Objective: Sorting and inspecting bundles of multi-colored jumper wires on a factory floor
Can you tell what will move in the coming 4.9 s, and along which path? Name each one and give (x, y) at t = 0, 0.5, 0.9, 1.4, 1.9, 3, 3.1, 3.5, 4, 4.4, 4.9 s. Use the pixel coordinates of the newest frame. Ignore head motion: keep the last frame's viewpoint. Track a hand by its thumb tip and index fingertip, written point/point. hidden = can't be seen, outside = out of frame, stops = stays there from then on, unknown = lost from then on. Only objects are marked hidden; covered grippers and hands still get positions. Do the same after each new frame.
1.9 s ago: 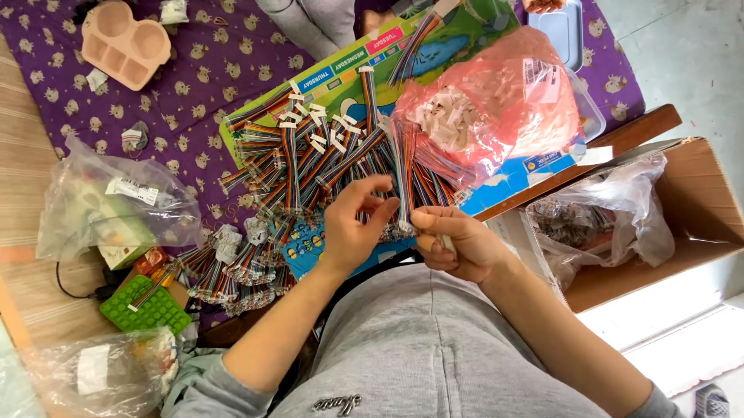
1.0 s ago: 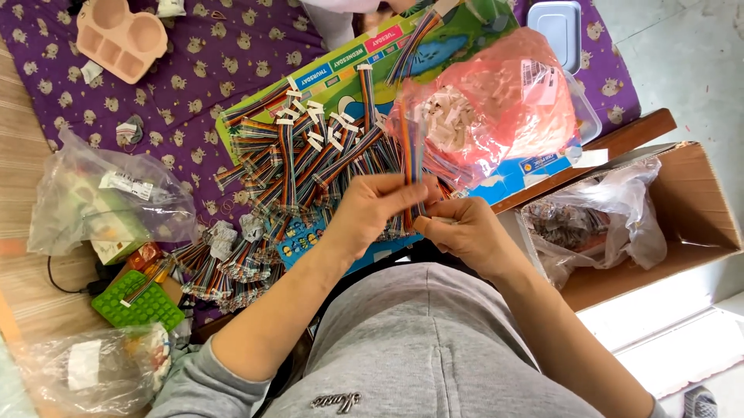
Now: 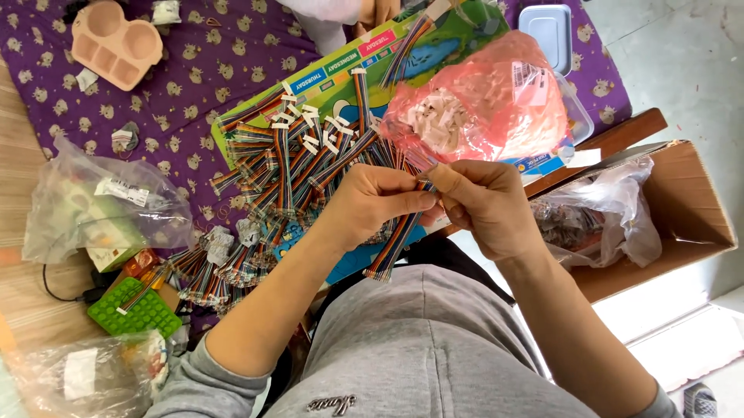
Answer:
multi-colored ribbon wire: (401, 230) (400, 222) (394, 215) (384, 230) (388, 234) (372, 241) (374, 243) (372, 239) (366, 230) (363, 230) (360, 236)
handful of white plastic connectors: hidden hidden hidden (455, 215) (462, 217) (460, 223) (459, 219) (458, 214) (477, 212) (475, 209) (470, 205)
left hand: (432, 200)/(433, 199) (433, 194)/(438, 201) (416, 187)/(423, 193) (417, 197)/(423, 199) (423, 201)/(429, 203) (421, 231)/(424, 235) (425, 231)/(428, 235) (426, 231)/(429, 236) (416, 233)/(416, 239) stops
right hand: (438, 172)/(431, 187) (438, 165)/(430, 174) (433, 181)/(420, 174) (430, 171)/(417, 193) (439, 174)/(436, 196) (429, 214)/(420, 206) (430, 213)/(417, 204) (429, 211)/(422, 208) (442, 224)/(435, 213) (443, 222)/(438, 211) (437, 218)/(434, 214)

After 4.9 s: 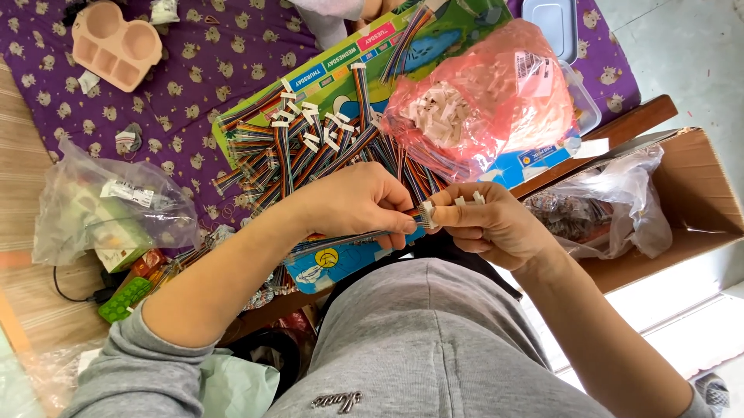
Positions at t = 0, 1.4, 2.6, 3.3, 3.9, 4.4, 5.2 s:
multi-colored ribbon wire: (358, 236) (359, 220) hidden hidden hidden hidden hidden
multi-colored ribbon wire: hidden hidden (393, 174) (404, 130) (382, 190) (395, 227) (382, 221)
handful of white plastic connectors: (468, 202) (456, 203) (441, 240) (457, 205) (466, 204) (468, 169) (460, 197)
left hand: (410, 229)/(414, 239) (401, 209)/(390, 227) (392, 193)/(412, 200) (423, 175)/(434, 181) (390, 134)/(403, 139) (421, 192)/(426, 193) (414, 182)/(420, 188)
right hand: (435, 217)/(433, 212) (418, 206)/(420, 201) (412, 217)/(408, 233) (419, 202)/(429, 219) (416, 204)/(411, 219) (401, 164)/(404, 175) (450, 159)/(412, 157)

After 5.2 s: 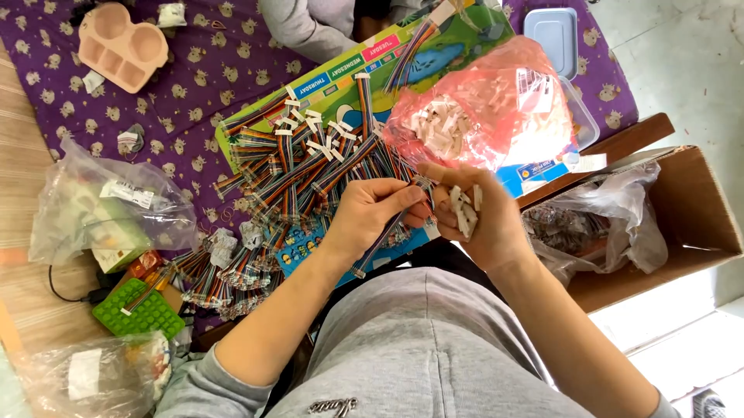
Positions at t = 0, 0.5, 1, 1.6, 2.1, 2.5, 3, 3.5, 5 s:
multi-colored ribbon wire: (387, 230) (385, 238) (377, 228) (372, 227) (368, 224) (367, 226) (365, 228) (364, 232) (374, 217)
handful of white plastic connectors: (465, 209) (451, 213) (478, 222) (478, 229) (477, 232) (476, 234) (472, 233) (475, 227) (471, 209)
left hand: (420, 192)/(426, 198) (428, 215)/(430, 223) (425, 224)/(421, 232) (423, 228)/(420, 237) (422, 230)/(419, 239) (422, 232)/(419, 241) (418, 229)/(419, 239) stops
right hand: (456, 170)/(418, 167) (430, 192)/(428, 189) (440, 209)/(440, 207) (440, 218)/(433, 211) (440, 221)/(434, 208) (437, 221)/(433, 210) (433, 220)/(429, 215) (435, 220)/(433, 218) (432, 211)/(435, 203)

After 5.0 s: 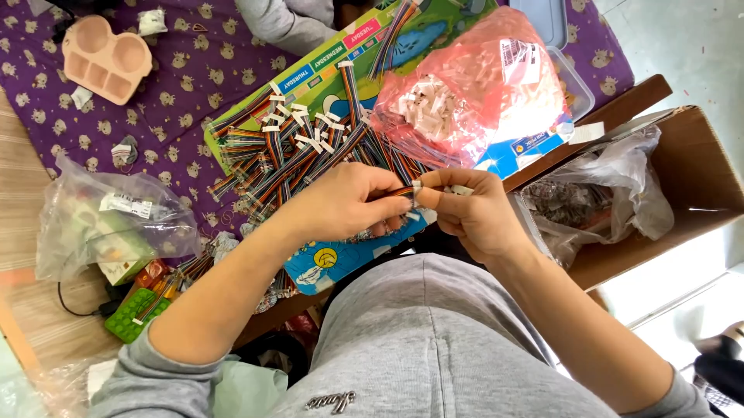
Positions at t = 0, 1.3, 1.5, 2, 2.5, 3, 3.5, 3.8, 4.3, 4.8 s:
multi-colored ribbon wire: (358, 207) (358, 217) (352, 214) (284, 162) (275, 159) stops
multi-colored ribbon wire: hidden hidden hidden hidden (410, 197) (393, 172) (383, 136) (406, 129) (392, 156) (388, 210)
handful of white plastic connectors: (458, 190) (462, 188) (455, 188) (471, 186) (448, 215) (440, 223) (441, 214) (444, 209) (448, 201) (452, 192)
left hand: (406, 209)/(404, 227) (397, 185)/(394, 193) (396, 186)/(393, 194) (360, 161)/(360, 158) (403, 194)/(412, 188) (380, 167)/(375, 161) (396, 163)/(397, 170) (414, 184)/(424, 181) (414, 184)/(419, 181) (411, 169)/(417, 180)
right hand: (419, 195)/(422, 187) (422, 197)/(421, 190) (413, 197)/(412, 189) (464, 140)/(441, 159) (425, 176)/(416, 202) (412, 199)/(407, 214) (427, 174)/(408, 196) (410, 199)/(406, 202) (402, 210)/(406, 214) (419, 147)/(415, 169)

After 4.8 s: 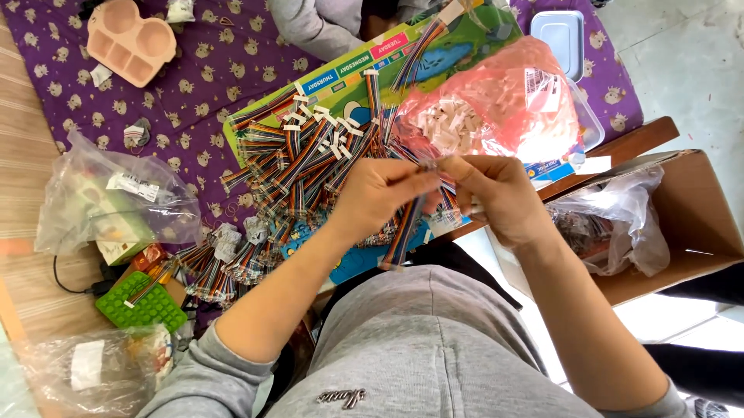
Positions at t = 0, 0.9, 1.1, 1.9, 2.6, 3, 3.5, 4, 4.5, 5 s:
multi-colored ribbon wire: (408, 217) (408, 227) (407, 225) (403, 228) (397, 230) (394, 222) (390, 231) (386, 225) (366, 229) (363, 225)
handful of white plastic connectors: (472, 207) (470, 208) (467, 206) (462, 204) (455, 201) (450, 201) (437, 203) (436, 204) (458, 218) (467, 221)
left hand: (436, 179)/(440, 191) (435, 196)/(441, 196) (433, 196)/(440, 193) (426, 196)/(434, 197) (433, 188)/(439, 191) (422, 185)/(427, 188) (422, 203)/(428, 206) (412, 198)/(419, 198) (415, 211)/(420, 212) (411, 217)/(413, 222)
right hand: (444, 159)/(438, 180) (448, 167)/(442, 180) (447, 166)/(440, 182) (443, 169)/(429, 180) (428, 156)/(425, 174) (444, 155)/(434, 180) (425, 173)/(421, 175) (421, 194)/(415, 177) (427, 202)/(417, 193) (435, 210)/(425, 194)

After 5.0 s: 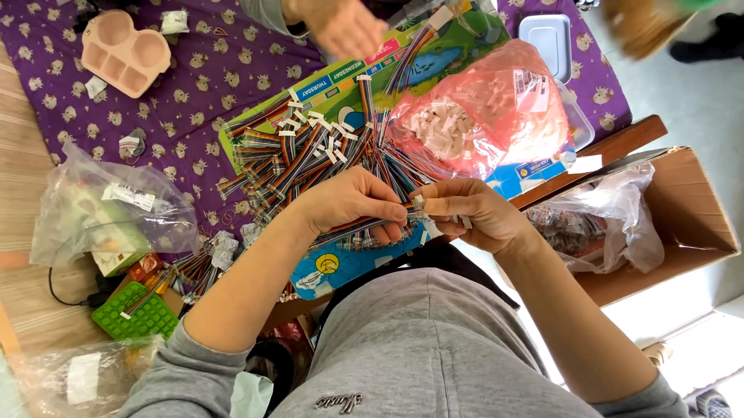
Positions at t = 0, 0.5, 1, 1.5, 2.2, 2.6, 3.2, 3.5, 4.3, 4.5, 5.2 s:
multi-colored ribbon wire: (358, 226) (355, 227) (354, 227) (363, 232) (359, 214) (360, 217) (358, 211) (357, 217) (336, 188) (280, 176) (283, 166)
multi-colored ribbon wire: hidden hidden hidden hidden hidden hidden hidden hidden hidden (414, 179) (392, 180)
handful of white plastic connectors: (460, 221) (461, 222) (457, 218) (454, 197) (446, 202) (444, 208) (446, 204) (442, 206) hidden hidden hidden
left hand: (405, 218)/(407, 222) (405, 217)/(408, 223) (404, 221)/(408, 226) (410, 220)/(412, 226) (401, 208)/(403, 231) (401, 212)/(399, 235) (396, 202)/(390, 222) (398, 202)/(390, 221) (383, 187)/(376, 191) (329, 157)/(326, 146) (379, 183)/(375, 194)
right hand: (429, 210)/(419, 194) (426, 214)/(418, 200) (423, 213)/(416, 200) (423, 206)/(421, 200) (415, 204)/(417, 197) (412, 206)/(414, 202) (412, 201)/(414, 197) (411, 203)/(413, 200) (430, 194)/(431, 193) (434, 210)/(438, 210) (407, 205)/(407, 210)

